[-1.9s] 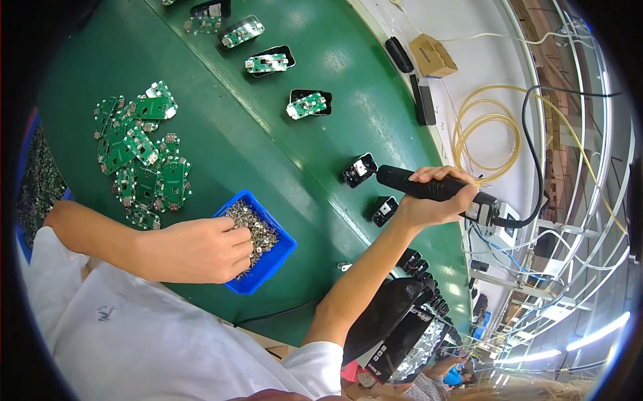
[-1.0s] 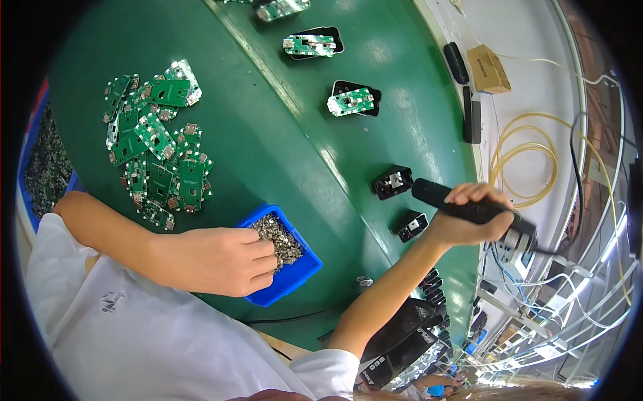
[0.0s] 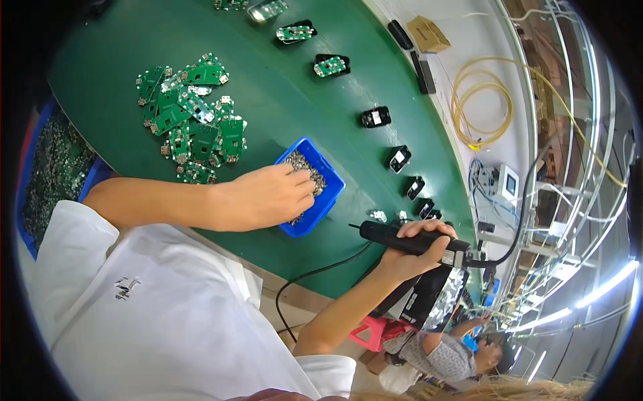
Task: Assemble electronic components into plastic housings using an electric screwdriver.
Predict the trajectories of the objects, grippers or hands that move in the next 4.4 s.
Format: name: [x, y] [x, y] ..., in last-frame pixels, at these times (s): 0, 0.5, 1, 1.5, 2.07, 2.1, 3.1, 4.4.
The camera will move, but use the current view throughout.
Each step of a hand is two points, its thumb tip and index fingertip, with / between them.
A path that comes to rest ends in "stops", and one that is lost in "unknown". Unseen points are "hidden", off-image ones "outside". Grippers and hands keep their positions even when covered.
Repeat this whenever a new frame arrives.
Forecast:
black electric screwdriver: [414, 244] [396, 252] [401, 246] [458, 246] [463, 231] [463, 230] [452, 166] [471, 220]
left hand: [285, 206]/[293, 201] [296, 210]/[296, 203] [295, 208]/[313, 201] [348, 231]/[364, 217] [350, 219]/[362, 206] [350, 216]/[363, 204] [290, 205]/[289, 198] [294, 202]/[312, 186]
right hand: [448, 239]/[442, 227] [426, 259]/[419, 242] [418, 262]/[411, 243] [523, 252]/[511, 253] [527, 259]/[513, 239] [527, 259]/[513, 238] [486, 171]/[471, 158] [523, 243]/[508, 222]

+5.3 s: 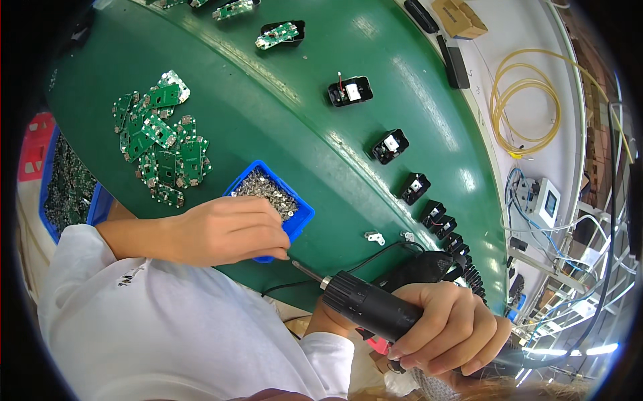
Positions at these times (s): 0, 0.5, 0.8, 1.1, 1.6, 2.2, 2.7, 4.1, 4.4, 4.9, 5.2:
black electric screwdriver: [412, 323] [400, 322] [410, 304] [457, 295] [471, 214] [449, 213] [478, 244] [404, 292] [402, 288] [403, 297] [400, 296]
left hand: [279, 255]/[278, 244] [281, 273]/[276, 253] [290, 259]/[293, 237] [298, 246]/[308, 209] [256, 218]/[257, 209] [254, 220]/[265, 209] [256, 235]/[266, 230] [287, 232]/[295, 227] [283, 226]/[289, 221] [287, 232]/[294, 226] [282, 240]/[295, 229]
right hand: [475, 377]/[467, 355] [467, 381]/[442, 358] [474, 384]/[453, 336] [494, 366]/[495, 308] [507, 224]/[488, 202] [480, 225]/[463, 202] [534, 281]/[516, 246] [475, 373]/[467, 330] [486, 360]/[467, 324] [485, 357]/[466, 332] [480, 366]/[462, 330]

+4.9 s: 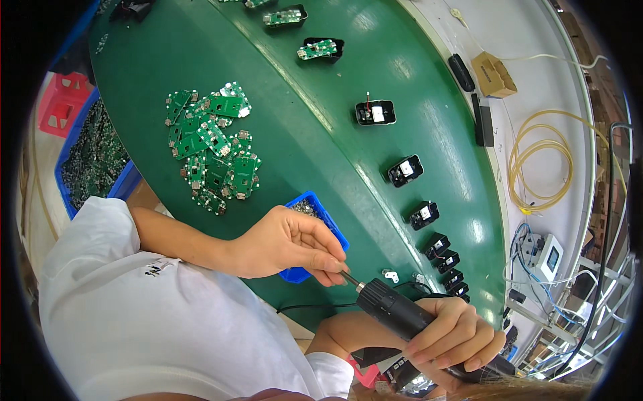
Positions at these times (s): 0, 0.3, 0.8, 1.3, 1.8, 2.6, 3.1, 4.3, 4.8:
black electric screwdriver: [422, 327] [421, 326] [432, 327] [432, 332] [433, 337] [433, 344] [436, 342] [466, 337] [466, 337]
green circuit board: [243, 176] [243, 176] [250, 175] [277, 144] [291, 146] [373, 86] [363, 100] stops
green circuit board: hidden hidden hidden hidden hidden [271, 143] [271, 143] [392, 145] [380, 140]
left hand: [332, 262]/[338, 257] [326, 268]/[337, 260] [252, 192]/[249, 159] [286, 152]/[300, 131] [262, 147]/[313, 136] [344, 84]/[380, 70] [267, 128]/[290, 104] [385, 150]/[380, 146] [383, 147]/[374, 139]
right hand: [482, 378]/[468, 358] [477, 385]/[466, 355] [480, 394]/[477, 356] [475, 390]/[472, 363] [479, 380]/[473, 373] [486, 386]/[467, 381] [492, 383]/[462, 377] outside/[494, 370] outside/[495, 369]

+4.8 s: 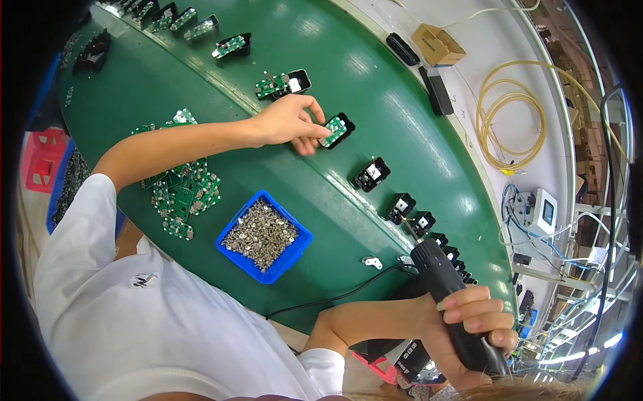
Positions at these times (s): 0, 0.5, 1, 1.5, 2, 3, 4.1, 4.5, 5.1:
black electric screwdriver: [454, 303] [464, 224] [458, 230] [453, 226] [428, 226] [389, 308] [428, 315] [430, 328] [426, 337]
green circuit board: [333, 130] [321, 122] stops
green circuit board: [185, 117] [185, 117] [185, 117] [185, 117] [185, 117] [185, 117] [206, 126] [327, 145] [354, 133]
left hand: [328, 132]/[319, 127] [253, 252]/[257, 247] [251, 262]/[263, 258] [249, 261]/[267, 261] [255, 261]/[267, 255] [267, 277]/[279, 265] [205, 110]/[196, 108] [334, 129]/[344, 124] [359, 125]/[364, 125]
right hand: [479, 393]/[499, 333] [501, 235]/[481, 208] [495, 236]/[473, 218] [491, 235]/[469, 215] [453, 237]/[442, 215] [472, 353]/[457, 329] [495, 348]/[478, 350] [497, 370]/[469, 371] [465, 386]/[450, 385]

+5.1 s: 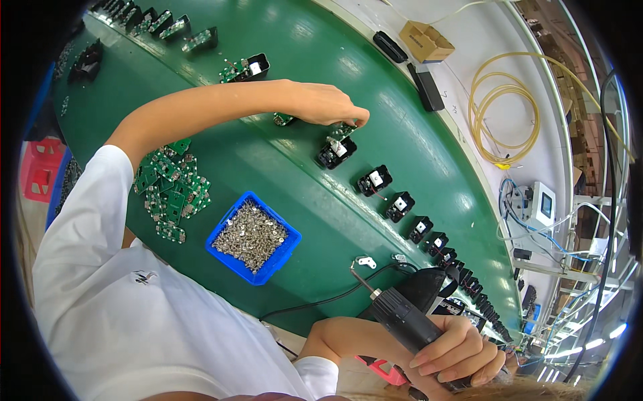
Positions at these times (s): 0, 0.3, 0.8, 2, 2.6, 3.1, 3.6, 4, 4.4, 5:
black electric screwdriver: [424, 337] [421, 336] [426, 336] [417, 350] [414, 350] [404, 330] [444, 264] [452, 210] [449, 209] [430, 202]
green circuit board: [343, 131] [339, 144] [333, 148] [314, 127] stops
left hand: [347, 123]/[353, 122] [352, 136]/[354, 134] [346, 140]/[340, 132] [311, 293]/[323, 287] [316, 287]/[315, 293] [294, 272]/[295, 278] [237, 254]/[251, 220] [243, 248]/[235, 242] [251, 246]/[245, 240] [258, 249]/[265, 240]
right hand: [468, 387]/[452, 387] [461, 388]/[449, 382] [492, 369]/[466, 369] outside/[463, 385] outside/[460, 386] [475, 395]/[457, 360] [497, 302]/[475, 256] [490, 213]/[468, 195] [485, 212]/[462, 194] [457, 200]/[438, 184]

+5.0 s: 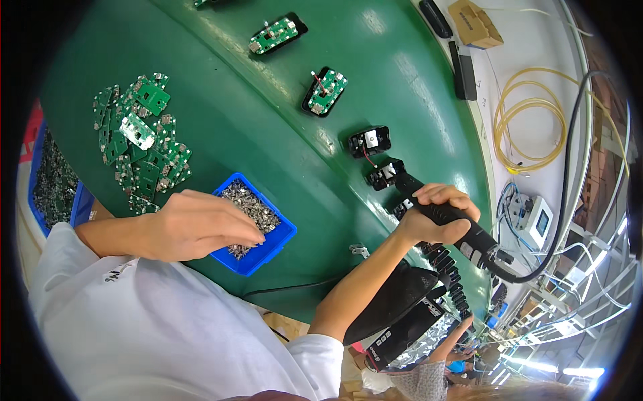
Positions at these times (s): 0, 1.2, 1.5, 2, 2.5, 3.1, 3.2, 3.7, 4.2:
black electric screwdriver: [444, 216] [413, 306] [413, 319] [460, 320] [462, 246] [442, 239] [447, 241] [385, 369] [380, 367]
left hand: [244, 244]/[254, 239] [262, 269]/[281, 270] [265, 269]/[284, 269] [255, 264]/[279, 238] [239, 245]/[240, 242] [243, 268]/[250, 264] [243, 270]/[250, 264] [264, 276]/[268, 271] [263, 309]/[266, 301]
right hand: [473, 226]/[456, 197] [488, 343]/[472, 320] [481, 364]/[467, 341] [481, 368]/[487, 329] [493, 257]/[481, 237] [465, 253]/[455, 226] [472, 258]/[461, 229] [465, 400]/[444, 396] outside/[438, 389]

